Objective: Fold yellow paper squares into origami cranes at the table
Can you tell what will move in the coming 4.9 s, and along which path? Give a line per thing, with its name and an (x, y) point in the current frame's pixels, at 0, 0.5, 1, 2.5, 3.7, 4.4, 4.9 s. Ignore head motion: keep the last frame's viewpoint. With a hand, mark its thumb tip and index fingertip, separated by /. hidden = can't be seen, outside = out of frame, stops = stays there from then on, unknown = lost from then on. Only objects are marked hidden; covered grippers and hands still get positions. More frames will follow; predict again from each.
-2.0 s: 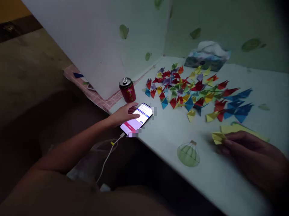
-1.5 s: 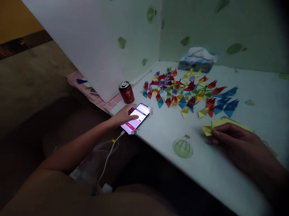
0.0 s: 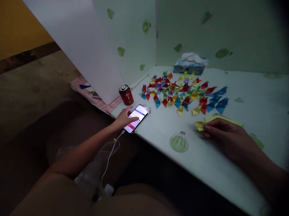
smartphone with charging cable: (136, 119) (136, 119) (136, 119) (136, 118) (107, 152) (116, 185) hidden
partly folded yellow origami paper: (200, 126) (200, 126) (200, 126) (200, 126) (199, 128) (209, 122) (211, 123)
left hand: (139, 118)/(134, 106) (138, 115)/(132, 106) (132, 121)/(126, 109) (137, 127)/(131, 109) (108, 161)/(105, 150) (187, 123)/(188, 116) (214, 121)/(207, 119)
right hand: (203, 128)/(208, 127) (203, 127)/(208, 127) (203, 127)/(207, 127) (203, 127)/(207, 127) (199, 133)/(206, 128) (212, 125)/(217, 126) (214, 122)/(218, 124)

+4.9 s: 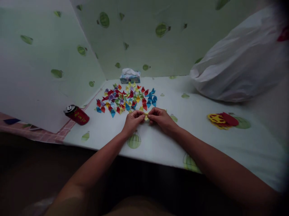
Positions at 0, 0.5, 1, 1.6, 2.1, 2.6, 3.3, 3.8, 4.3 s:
left hand: (146, 115)/(144, 115) (145, 115)/(143, 116) (147, 115)/(144, 116) (147, 115)/(144, 117) (146, 115)/(145, 117) (146, 115)/(145, 116) (145, 116)/(143, 114) (144, 115)/(143, 114) (146, 115)/(142, 110)

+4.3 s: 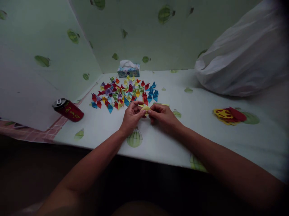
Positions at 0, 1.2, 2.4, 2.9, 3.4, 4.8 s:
partly folded yellow origami paper: (145, 109) (147, 112) (147, 113) stops
left hand: (148, 110)/(143, 104) (148, 110)/(144, 109) (145, 111)/(144, 110) (147, 112)/(145, 110) (146, 110)/(146, 108) (147, 109)/(145, 112)

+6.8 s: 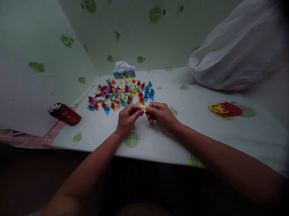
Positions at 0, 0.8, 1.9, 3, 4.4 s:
left hand: (143, 111)/(141, 110) (142, 109)/(139, 110) (143, 109)/(141, 110) (145, 112)/(142, 116) (148, 112)/(149, 116)

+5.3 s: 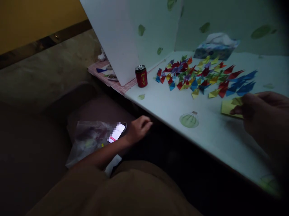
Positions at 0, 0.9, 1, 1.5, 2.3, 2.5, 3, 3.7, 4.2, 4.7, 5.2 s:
smartphone with charging cable: (116, 133) (118, 131) (117, 130) (142, 103) (156, 97) (156, 97) (157, 94) (156, 96) stops
partly folded yellow origami paper: (237, 102) (233, 104) (232, 104) (235, 104) (238, 100) (236, 100) (231, 101) (235, 100) (240, 94) (241, 94) (244, 92)
left hand: (149, 123)/(147, 123) (117, 139)/(115, 127) (117, 138)/(115, 126) (139, 114)/(136, 98) (154, 105)/(152, 90) (156, 104)/(153, 89) (173, 99)/(174, 87) (240, 97)/(232, 100) (241, 90)/(231, 93) (242, 92)/(234, 91) (241, 94)/(234, 94)
right hand: (238, 95)/(246, 101) (234, 100)/(240, 103) (234, 100)/(239, 102) (235, 96)/(244, 102) (237, 95)/(244, 101) (236, 95)/(242, 101) (231, 96)/(236, 103) (240, 93)/(239, 99) (243, 91)/(240, 97) (242, 92)/(244, 100) (246, 90)/(244, 100)

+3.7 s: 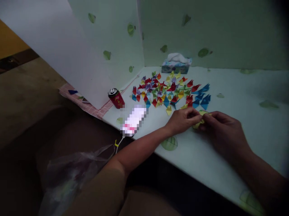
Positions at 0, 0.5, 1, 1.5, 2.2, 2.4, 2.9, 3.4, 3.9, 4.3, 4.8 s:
partly folded yellow origami paper: (200, 119) (201, 115) (203, 115) (204, 114) (203, 117) (201, 115) (203, 115) stops
left hand: (203, 116)/(198, 118) (202, 112)/(195, 113) (203, 113)/(197, 112) (202, 115)/(197, 114) (202, 119)/(204, 116) (198, 116)/(200, 115) (203, 117)/(202, 115) (202, 115)/(200, 115) (201, 115)/(200, 109) stops
right hand: (201, 116)/(203, 119) (203, 114)/(203, 118) (203, 115)/(206, 120) (205, 113)/(206, 120) (209, 113)/(212, 122) (209, 112)/(208, 118) stops

